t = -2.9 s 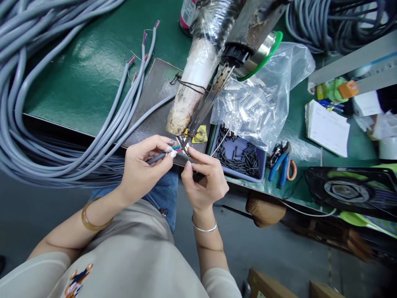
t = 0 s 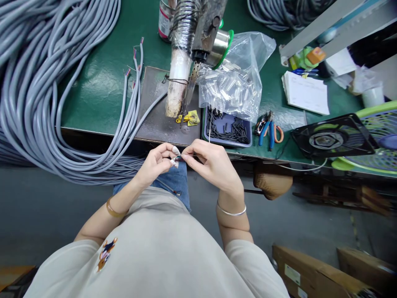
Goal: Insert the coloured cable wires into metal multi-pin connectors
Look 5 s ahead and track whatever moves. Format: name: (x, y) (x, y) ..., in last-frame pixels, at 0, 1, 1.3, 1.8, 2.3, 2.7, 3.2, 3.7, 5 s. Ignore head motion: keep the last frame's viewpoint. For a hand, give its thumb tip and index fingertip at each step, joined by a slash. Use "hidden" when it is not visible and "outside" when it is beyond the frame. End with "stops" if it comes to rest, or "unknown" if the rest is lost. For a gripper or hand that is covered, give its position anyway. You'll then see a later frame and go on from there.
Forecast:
grey cable with metal connector: (176, 157) (182, 151) (177, 143) (174, 137) (174, 135) (173, 135) (173, 135) (173, 136) (178, 176)
thin silver solder wire: (210, 131) (208, 125) (207, 124) (208, 121) (208, 117) (208, 114) (207, 113) (207, 114) hidden
left hand: (179, 163)/(178, 154) (178, 151)/(172, 152) (179, 145)/(173, 147) (177, 134)/(175, 137) (181, 132)/(175, 134) (179, 128)/(175, 132) (180, 129)/(174, 133) (179, 129)/(175, 133) (163, 142)/(164, 142)
right hand: (183, 155)/(183, 160) (196, 149)/(193, 150) (186, 146)/(185, 150) (187, 142)/(185, 147) (188, 139)/(187, 143) (187, 136)/(186, 140) (186, 134)/(185, 138) (184, 134)/(183, 137) unknown

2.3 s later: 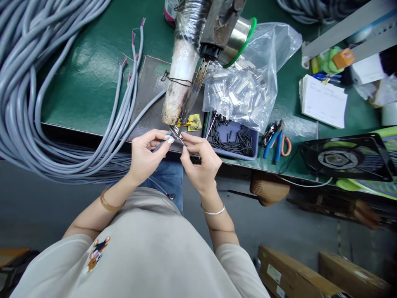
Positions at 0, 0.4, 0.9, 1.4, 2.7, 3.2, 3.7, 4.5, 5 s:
grey cable with metal connector: (172, 137) (171, 137) (171, 137) (171, 138) (173, 180) stops
grey cable with coloured wires: (163, 93) (163, 93) (163, 93) (163, 93) (163, 93) (180, 123) (177, 181) (175, 165) (174, 163)
thin silver solder wire: (211, 127) (211, 124) (211, 123) (210, 123) hidden hidden hidden (210, 147) (208, 149)
left hand: (178, 141)/(171, 142) (176, 137)/(171, 140) (176, 138)/(170, 141) (175, 138)/(171, 141) (156, 150)/(157, 150) (130, 164)/(125, 158) (165, 181)/(171, 180) (176, 167)/(180, 165) (179, 166)/(175, 166)
right hand: (185, 149)/(183, 155) (184, 146)/(182, 152) (183, 144)/(181, 149) (181, 143)/(179, 148) unknown

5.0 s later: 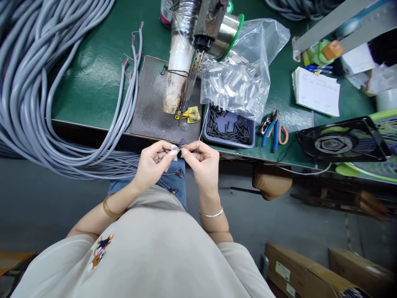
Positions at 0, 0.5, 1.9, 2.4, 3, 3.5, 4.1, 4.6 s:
grey cable with coloured wires: (176, 150) (173, 151) (172, 151) (166, 150) (164, 161) (170, 153) stops
thin silver solder wire: (207, 135) (205, 136) (199, 130) (200, 144) (198, 145) (199, 131) stops
left hand: (181, 151)/(177, 153) (176, 156)/(175, 151) (177, 153)/(173, 153) (170, 154)/(169, 151) (165, 164)/(166, 161) (175, 156)/(171, 155) (175, 156)/(172, 157) (173, 156)/(176, 158)
right hand: (181, 148)/(182, 153) (181, 155)/(177, 156) (179, 149)/(178, 152) (172, 158)/(165, 154) (165, 169)/(164, 165) (176, 152)/(176, 155) stops

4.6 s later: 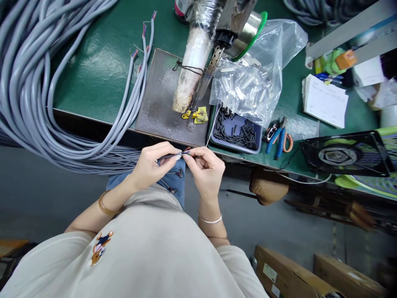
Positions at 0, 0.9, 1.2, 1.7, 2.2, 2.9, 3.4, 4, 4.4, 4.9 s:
grey cable with coloured wires: (179, 155) (182, 156) (182, 157) (182, 160) (184, 154) (179, 152) (179, 154) (178, 155) (196, 203) (156, 146)
thin silver solder wire: (210, 135) (208, 135) (208, 135) (209, 136) (211, 136) (216, 138) (218, 138) (229, 135) hidden hidden
left hand: (179, 156)/(182, 159) (181, 158)/(184, 161) (182, 159)/(185, 162) (182, 162)/(184, 165) (191, 157)/(186, 156) (185, 154)/(179, 156) (184, 156)/(179, 155) (181, 156)/(178, 157) (193, 196)/(199, 208) (162, 149)/(156, 149)
right hand: (184, 154)/(184, 156) (187, 153)/(186, 154) (187, 154)/(186, 155) (186, 156)/(186, 158) (187, 154)/(186, 157) (214, 147)/(204, 155) (203, 148)/(196, 156) (213, 158)/(217, 142) (234, 130)/(236, 134) (241, 119)/(242, 122)

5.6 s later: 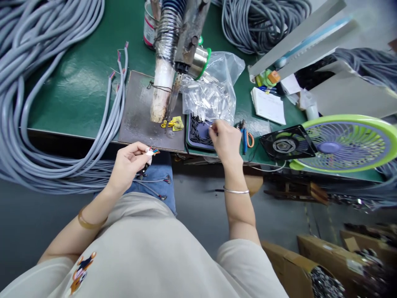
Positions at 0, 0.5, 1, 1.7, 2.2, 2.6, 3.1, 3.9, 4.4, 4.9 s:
grey cable with coloured wires: (150, 152) (159, 151) (161, 146) (161, 140) (161, 139) (162, 138) (161, 137) (161, 143) (161, 140) (161, 138)
metal multi-pin connector: (210, 125) (186, 147) (170, 142) (169, 138) (170, 137) (171, 135) (171, 136) (168, 140) (167, 135) (167, 133)
thin silver solder wire: hidden (201, 131) (193, 132) (195, 129) (195, 128) (196, 125) stops
left hand: (155, 155)/(151, 155) (167, 151)/(160, 153) (168, 147)/(162, 150) (166, 140)/(162, 144) (166, 140)/(161, 143) (167, 138)/(162, 141) (165, 139)/(162, 141) (167, 145)/(160, 148) (164, 141)/(161, 143) (164, 140)/(161, 142)
right hand: (213, 129)/(212, 131) (190, 151)/(196, 157) (178, 151)/(176, 150) (175, 149)/(178, 153) (175, 147)/(176, 151) (175, 145)/(175, 149) (174, 144)/(173, 147) (175, 144)/(175, 146) (173, 144)/(174, 148) (172, 144)/(172, 148)

